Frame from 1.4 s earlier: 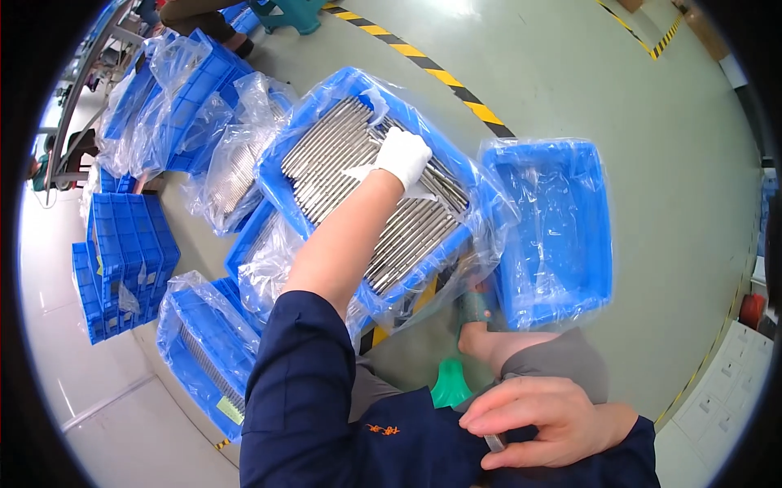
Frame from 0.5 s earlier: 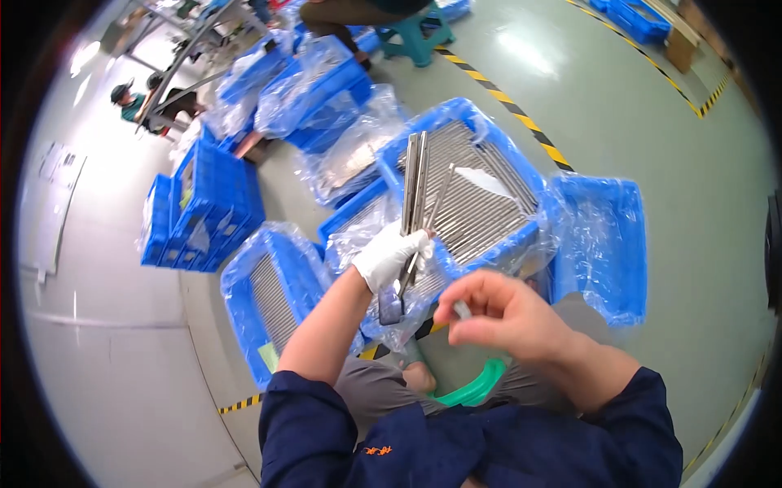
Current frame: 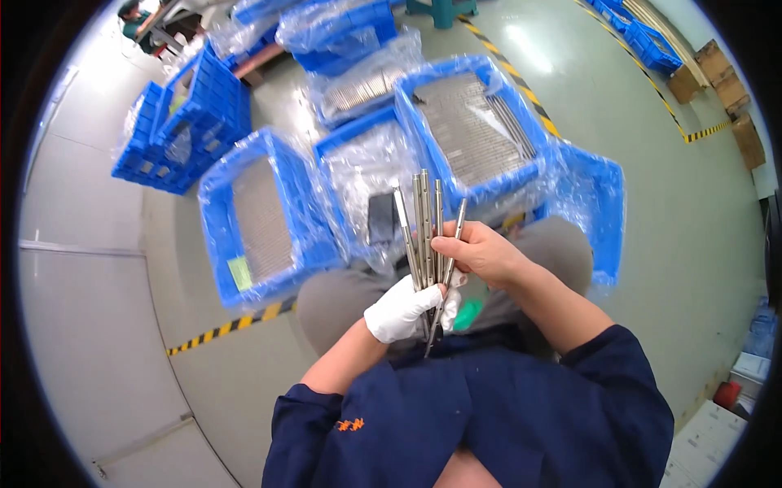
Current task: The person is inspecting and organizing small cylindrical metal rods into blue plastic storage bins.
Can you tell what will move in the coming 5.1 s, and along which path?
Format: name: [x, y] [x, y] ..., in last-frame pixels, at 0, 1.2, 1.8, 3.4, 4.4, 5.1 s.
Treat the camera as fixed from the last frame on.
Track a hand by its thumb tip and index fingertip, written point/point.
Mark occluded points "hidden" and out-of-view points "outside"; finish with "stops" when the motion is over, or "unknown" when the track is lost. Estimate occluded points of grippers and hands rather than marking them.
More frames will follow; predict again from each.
bunch of steel rods: [428, 254] [453, 281] [437, 268] [467, 219] [405, 160] [408, 163]
left hand: [443, 286]/[460, 284] [467, 337]/[477, 321] [456, 300]/[471, 295] [411, 229]/[440, 222] [409, 199]/[412, 207] [407, 195]/[407, 208]
right hand: [435, 238]/[421, 240] [438, 274]/[433, 263] [539, 136]/[532, 112] [449, 209]/[451, 210] [468, 134]/[453, 120] [466, 141]/[456, 120]

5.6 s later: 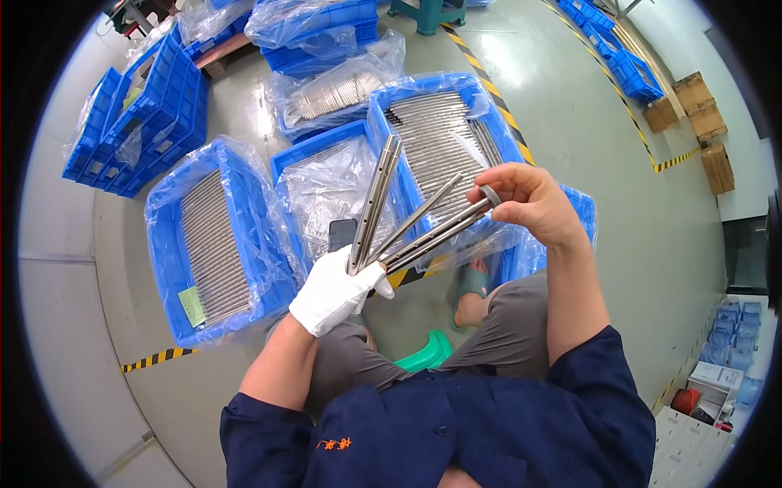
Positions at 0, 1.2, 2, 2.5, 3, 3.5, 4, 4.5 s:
bunch of steel rods: [401, 222] [409, 232] [404, 241] [420, 261] [427, 263] [428, 264] [450, 301] [452, 306]
metal ring gauge: [490, 196] [480, 194] [489, 183] [472, 208] [485, 208] [477, 211] [470, 204] [471, 230]
left hand: [384, 264]/[380, 271] [389, 279]/[386, 281] [381, 275]/[389, 275] [399, 294]/[399, 305] [408, 299]/[397, 314] [412, 306]/[408, 312] [419, 336]/[426, 324] [431, 345]/[427, 345]
right hand: [494, 219]/[479, 180] [481, 205]/[470, 181] [485, 192]/[478, 177] [473, 231]/[463, 203] [492, 224]/[475, 192] [478, 230]/[466, 199] [475, 218]/[457, 196] [478, 253]/[461, 221]

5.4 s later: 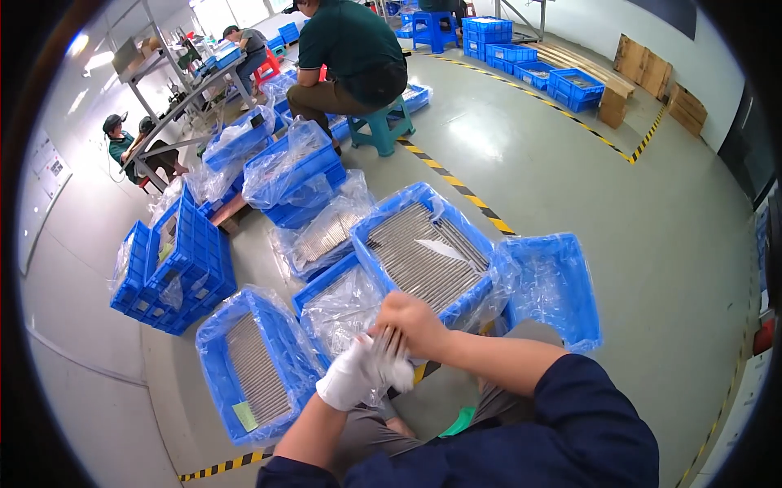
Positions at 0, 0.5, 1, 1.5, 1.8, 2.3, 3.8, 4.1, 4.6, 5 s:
bunch of steel rods: [389, 345] [407, 292] [363, 321] [364, 326] [365, 327] [364, 328] [383, 334] [388, 338] [400, 347] [399, 349]
metal ring gauge: hidden hidden hidden [407, 268] [409, 271] [430, 275] [413, 295] [427, 269] [417, 299] [423, 293]
left hand: [342, 324]/[388, 329] [379, 326]/[410, 325] [369, 347]/[382, 358] [373, 355]/[381, 362] [376, 356]/[385, 365] [366, 367]/[372, 377] [384, 372]/[389, 383] [379, 366]/[392, 369] [389, 378]/[401, 379] [388, 379]/[399, 389]
right hand: [382, 330]/[383, 326] [381, 310]/[386, 316] [408, 296]/[400, 292] [409, 267]/[393, 258] [407, 276]/[397, 261] [431, 289]/[412, 267] [417, 308]/[406, 291] [426, 283]/[417, 272] [420, 311]/[409, 295] [426, 306]/[410, 288]

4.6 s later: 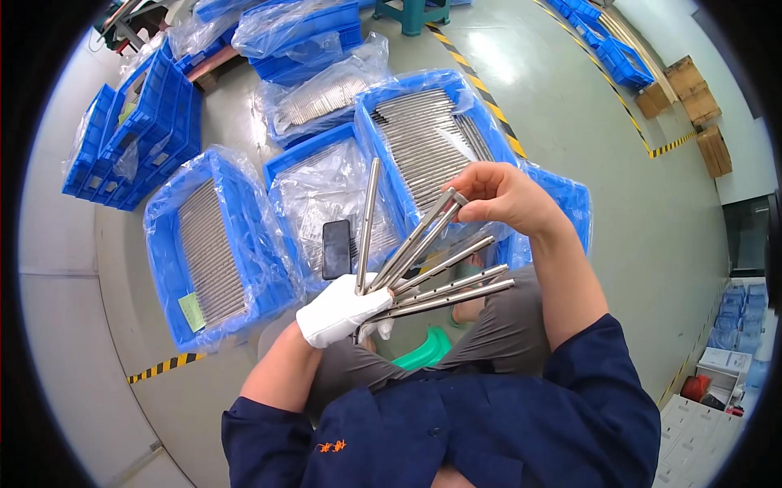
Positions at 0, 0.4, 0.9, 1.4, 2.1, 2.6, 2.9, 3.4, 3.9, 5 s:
bunch of steel rods: [413, 254] [415, 256] [427, 263] [442, 288] [451, 287] [382, 255] [387, 252] [429, 263] [438, 249] [191, 243]
metal ring gauge: [459, 199] [476, 195] [470, 207] [448, 193] [461, 211] [486, 147] [482, 148] [484, 146] [525, 142] [483, 165]
left hand: [394, 293]/[401, 293] [395, 296]/[400, 309] [404, 300]/[412, 305] [414, 321]/[404, 332] [420, 329]/[417, 333] [402, 291]/[414, 292] [406, 294]/[418, 291] [420, 306]/[419, 297] [418, 281]/[412, 272] [178, 277]/[177, 275]
right hand: [461, 215]/[447, 190] [475, 213]/[459, 182] [474, 230]/[457, 193] [460, 205]/[439, 181] [468, 222]/[452, 197] [488, 146]/[478, 136] [484, 148]/[475, 140] [487, 146]/[478, 138] [529, 143]/[518, 132] [486, 156]/[480, 149]

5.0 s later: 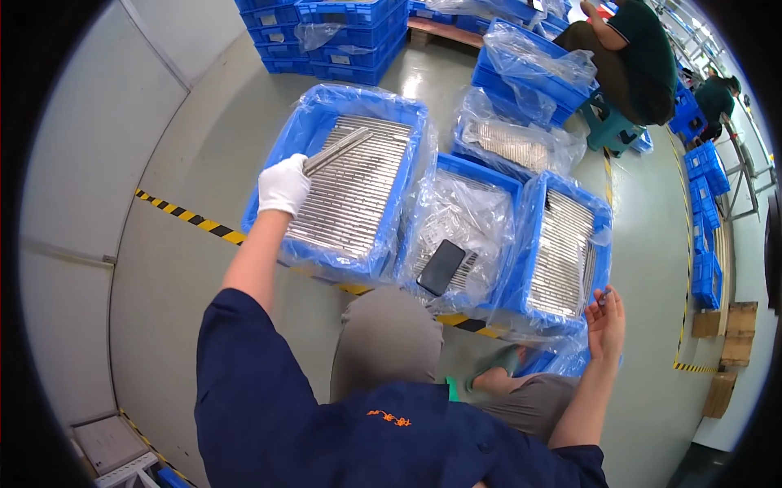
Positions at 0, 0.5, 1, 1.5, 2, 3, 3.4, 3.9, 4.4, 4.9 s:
bunch of steel rods: [332, 151] [376, 133] [383, 133] [376, 128] [372, 126] hidden hidden hidden hidden hidden
metal ring gauge: [602, 299] [596, 300] [593, 295] [586, 296] [582, 298] [543, 346] [582, 375] [599, 381] [609, 376] [607, 381]
white paper sheet: [580, 262] [580, 262] [580, 262] [580, 262] [580, 262] [580, 262] [580, 262] [594, 285] stops
left hand: [306, 168]/[306, 165] [352, 124]/[359, 124] [365, 133]/[373, 122] [390, 129]/[390, 122] [333, 116]/[324, 113] [510, 148]/[521, 134] [547, 294]/[557, 282] [592, 267]/[595, 260] [620, 245]/[618, 242] [590, 251]/[583, 246]
right hand: [610, 295]/[608, 287] [602, 295]/[600, 289] [596, 293]/[594, 287] [587, 296]/[587, 288] [583, 297]/[581, 290] [541, 358]/[542, 336] [578, 385]/[584, 365] [596, 389]/[600, 370] [607, 383]/[609, 365] [605, 389]/[608, 369]

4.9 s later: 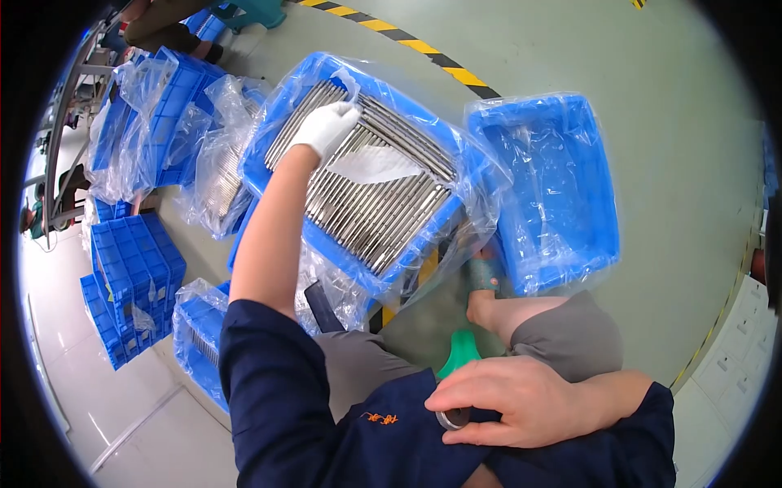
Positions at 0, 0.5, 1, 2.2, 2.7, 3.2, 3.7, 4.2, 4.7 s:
metal ring gauge: [453, 415] [457, 408] [458, 410] [456, 408] [454, 409] [449, 419] [434, 444] [347, 477] hidden
bunch of steel rods: [403, 134] [407, 139] [411, 142] [412, 144] [411, 145] [404, 143] [370, 151] [274, 307] [260, 356]
left hand: [361, 117]/[358, 116] [376, 104]/[370, 105] [389, 112]/[379, 112] [397, 129]/[390, 117] [375, 133]/[385, 126] [412, 161]/[409, 142] [361, 181]/[359, 163] [295, 328]/[305, 309] [281, 372]/[289, 360]
right hand: [454, 433]/[438, 400] [457, 427]/[442, 394] [456, 430]/[441, 396] [455, 429]/[440, 396] [454, 431]/[438, 397] [450, 439]/[433, 407] [437, 465]/[414, 438] outside/[336, 468] [312, 366]/[319, 366]

